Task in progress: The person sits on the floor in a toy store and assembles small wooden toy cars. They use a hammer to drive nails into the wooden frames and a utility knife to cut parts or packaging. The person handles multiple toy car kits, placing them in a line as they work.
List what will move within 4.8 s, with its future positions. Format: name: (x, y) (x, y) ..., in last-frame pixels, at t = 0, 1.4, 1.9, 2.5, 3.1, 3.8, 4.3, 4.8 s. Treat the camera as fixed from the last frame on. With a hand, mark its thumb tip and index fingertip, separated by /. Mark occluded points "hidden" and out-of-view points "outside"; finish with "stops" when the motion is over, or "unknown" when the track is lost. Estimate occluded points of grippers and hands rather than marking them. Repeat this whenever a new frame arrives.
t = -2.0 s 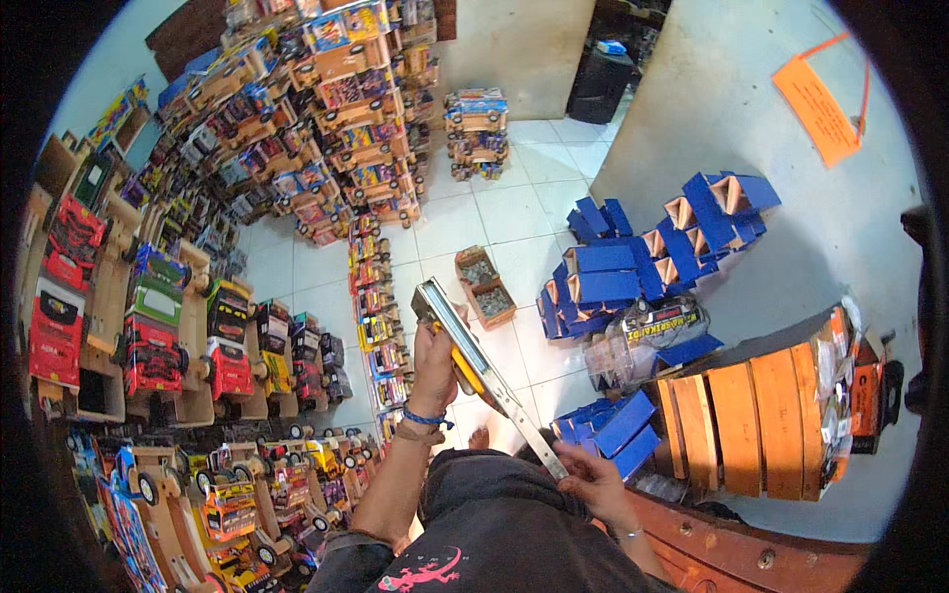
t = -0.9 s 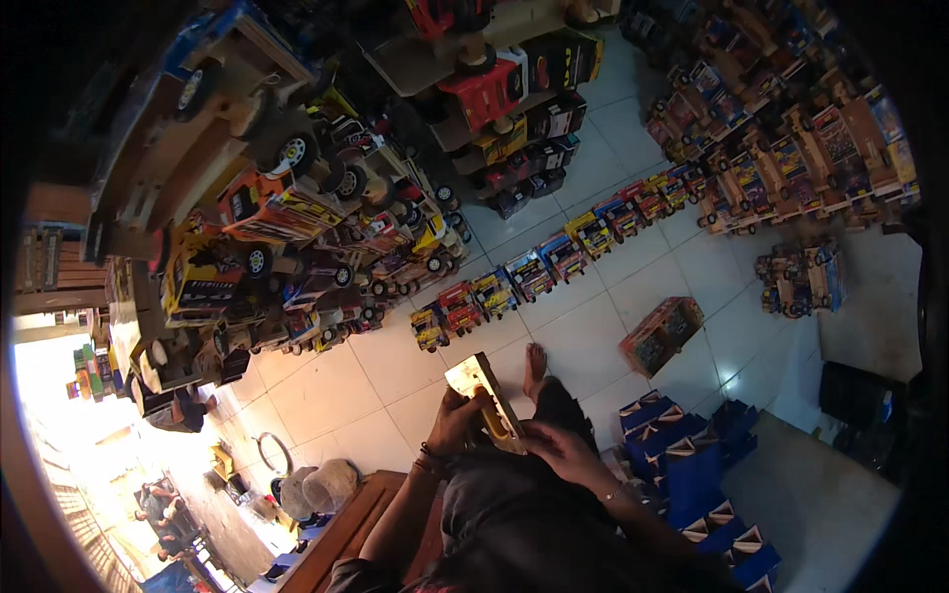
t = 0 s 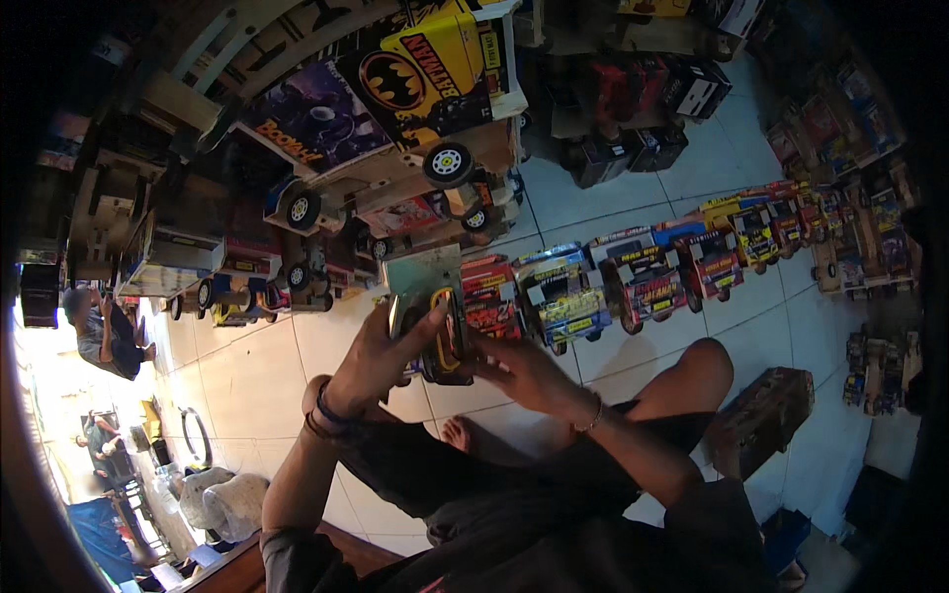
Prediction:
metal staple gun with yellow-black grip: (430, 323) (461, 323) (458, 326) (458, 325) (462, 334) (469, 332) (461, 340) (542, 320)
left hand: (433, 310)/(429, 317) (483, 350)/(454, 333) (476, 346)/(459, 351) (479, 343)/(449, 350) (481, 347)/(455, 341) (485, 347)/(449, 341) (474, 365)/(470, 339) (480, 374)/(437, 297)
right hand: (471, 375)/(459, 334) (501, 349)/(504, 280) (500, 350)/(504, 281) (500, 351)/(506, 288) (502, 358)/(504, 289) (506, 355)/(508, 287) (486, 402)/(486, 348) (536, 368)/(557, 331)

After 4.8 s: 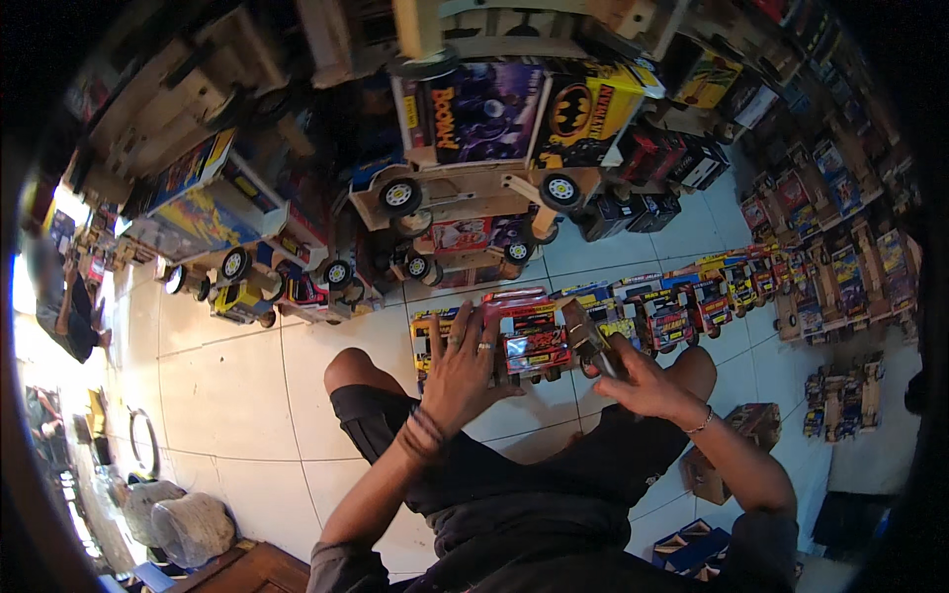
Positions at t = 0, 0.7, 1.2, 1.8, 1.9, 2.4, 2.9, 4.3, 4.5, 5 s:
metal staple gun with yellow-black grip: (589, 341) (570, 356) (573, 361) (571, 355) (570, 355) (564, 354) (558, 352) (637, 353) (639, 348) (636, 338)
left hand: (529, 390)/(500, 312) (529, 377)/(509, 311) (531, 375)/(514, 309) (530, 375)/(516, 309) (530, 376)/(516, 310) (530, 376)/(515, 311) (527, 378)/(513, 312) (600, 372)/(576, 308) stops
right hand: (587, 382)/(597, 353) (532, 370)/(571, 381) (538, 354)/(578, 382) (541, 349)/(579, 380) (539, 348)/(578, 380) (533, 363)/(578, 381) (534, 369)/(563, 370) (630, 314)/(634, 359) (630, 308)/(637, 356) (627, 297)/(640, 350)

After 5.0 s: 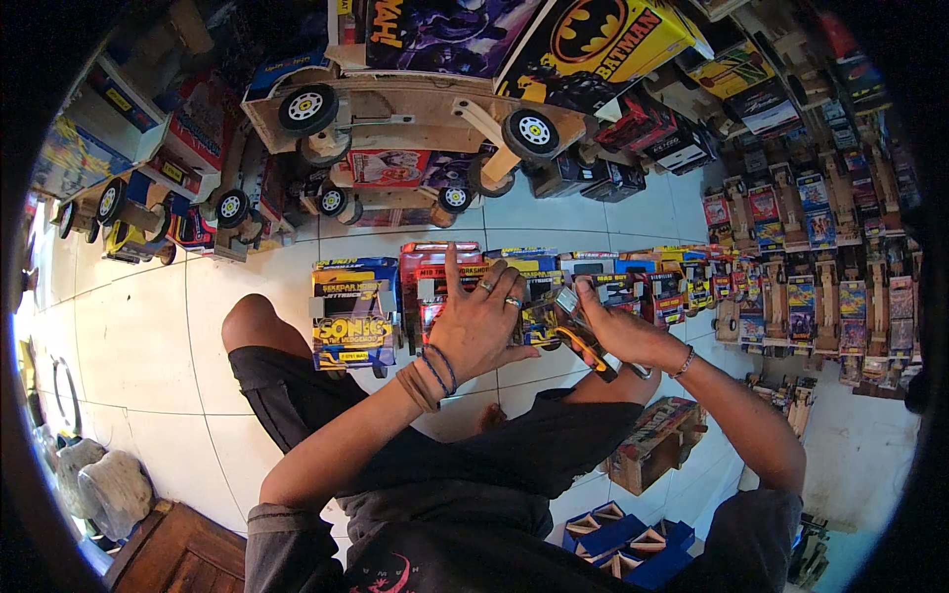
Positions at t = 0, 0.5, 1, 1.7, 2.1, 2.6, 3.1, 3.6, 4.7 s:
metal staple gun with yellow-black grip: (583, 328) (582, 330) (573, 326) (568, 321) (613, 339) (542, 377) (515, 344) (523, 319) (514, 304)
left hand: (537, 353)/(519, 281) (536, 350)/(518, 282) (535, 351)/(520, 282) (532, 348)/(516, 279) (534, 354)/(523, 268) (557, 405)/(542, 369) (529, 360)/(507, 348) (541, 330)/(512, 317) (525, 327)/(489, 319)
right hand: (582, 280)/(584, 340) (578, 285)/(581, 334) (581, 289)/(583, 348) (576, 301)/(579, 323) (650, 303)/(593, 341) (583, 377)/(534, 370) (568, 351)/(591, 283) (544, 349)/(562, 272) (542, 346)/(555, 278)

